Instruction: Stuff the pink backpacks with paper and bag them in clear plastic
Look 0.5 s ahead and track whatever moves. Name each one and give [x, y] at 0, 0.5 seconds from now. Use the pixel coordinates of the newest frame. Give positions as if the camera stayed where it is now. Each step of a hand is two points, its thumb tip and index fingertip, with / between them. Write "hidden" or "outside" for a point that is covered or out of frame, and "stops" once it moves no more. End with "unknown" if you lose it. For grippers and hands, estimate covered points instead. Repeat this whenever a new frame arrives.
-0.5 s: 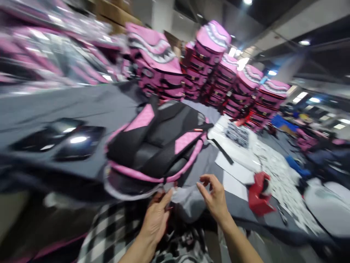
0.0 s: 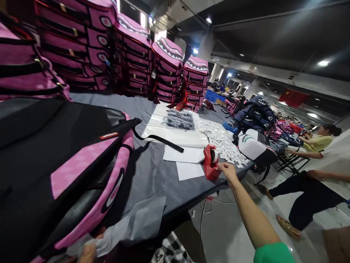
right hand: [218, 160]/[219, 166] [210, 173]/[214, 181]

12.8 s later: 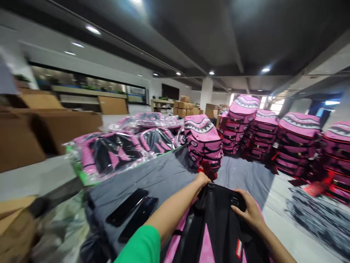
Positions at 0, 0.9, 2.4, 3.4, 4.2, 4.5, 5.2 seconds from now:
pink and black backpack: [216, 230] outside [215, 247] [213, 261] [216, 250] [218, 247] outside
left hand: [213, 175]/[210, 178] [206, 215]/[211, 206] [232, 227]/[222, 201] [223, 211]/[226, 200] outside outside outside/[220, 244]
right hand: [231, 205]/[231, 192] [228, 224]/[229, 216] [225, 200]/[228, 196] [204, 197]/[200, 188] [221, 224]/[220, 211] outside outside

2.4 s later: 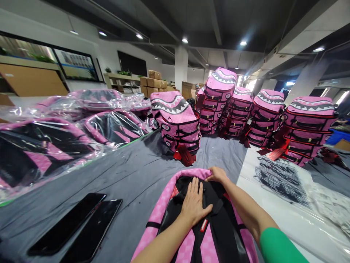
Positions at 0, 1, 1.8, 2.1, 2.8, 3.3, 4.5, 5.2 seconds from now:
pink and black backpack: [196, 226] [194, 241] [195, 232] [197, 228] [195, 250] [195, 258] [199, 228] outside
clear plastic bag: hidden hidden hidden hidden hidden hidden [277, 174] [235, 226]
left hand: [212, 205]/[202, 182] [203, 192]/[206, 181] outside [206, 257]/[208, 249] [195, 250]/[200, 224] [206, 227]/[209, 202] [209, 224]/[210, 202] [184, 255]/[192, 246]
right hand: [205, 180]/[208, 176] [182, 183]/[178, 174] [200, 206]/[200, 193] outside outside [211, 212]/[212, 197] [293, 163]/[292, 166] [190, 248]/[190, 255]

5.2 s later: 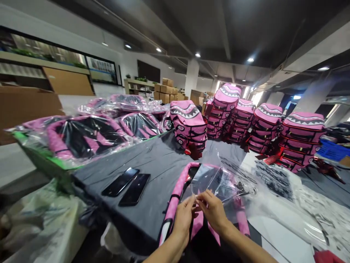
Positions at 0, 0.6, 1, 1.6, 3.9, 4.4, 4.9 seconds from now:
clear plastic bag: [227, 188] [223, 194] [218, 186] [222, 206] [203, 225] [202, 215] [201, 205]
left hand: [197, 194]/[200, 199] [205, 206]/[192, 215] [197, 194]/[202, 186] [191, 209]/[200, 198] unknown
right hand: [199, 198]/[198, 203] [210, 191]/[212, 198] [228, 192]/[228, 193] [260, 223]/[257, 225] outside/[288, 257] unknown

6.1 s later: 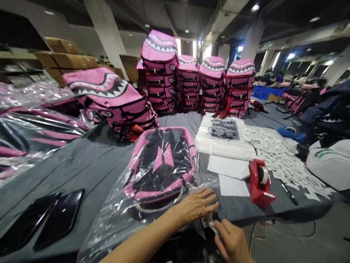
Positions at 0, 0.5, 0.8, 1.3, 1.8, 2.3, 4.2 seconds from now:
clear plastic bag: [153, 186] [156, 175] [157, 173] [150, 182] [153, 181] [155, 176] [168, 184]
translucent white wrapping paper: [208, 223] [189, 191] [191, 192] [208, 241] [203, 245] [207, 223] hidden
left hand: [210, 208]/[217, 204] [204, 216]/[200, 215] [204, 213]/[201, 214] [206, 222]/[209, 218] [209, 229]/[209, 226] [202, 217]/[212, 209] [97, 250]/[97, 250]

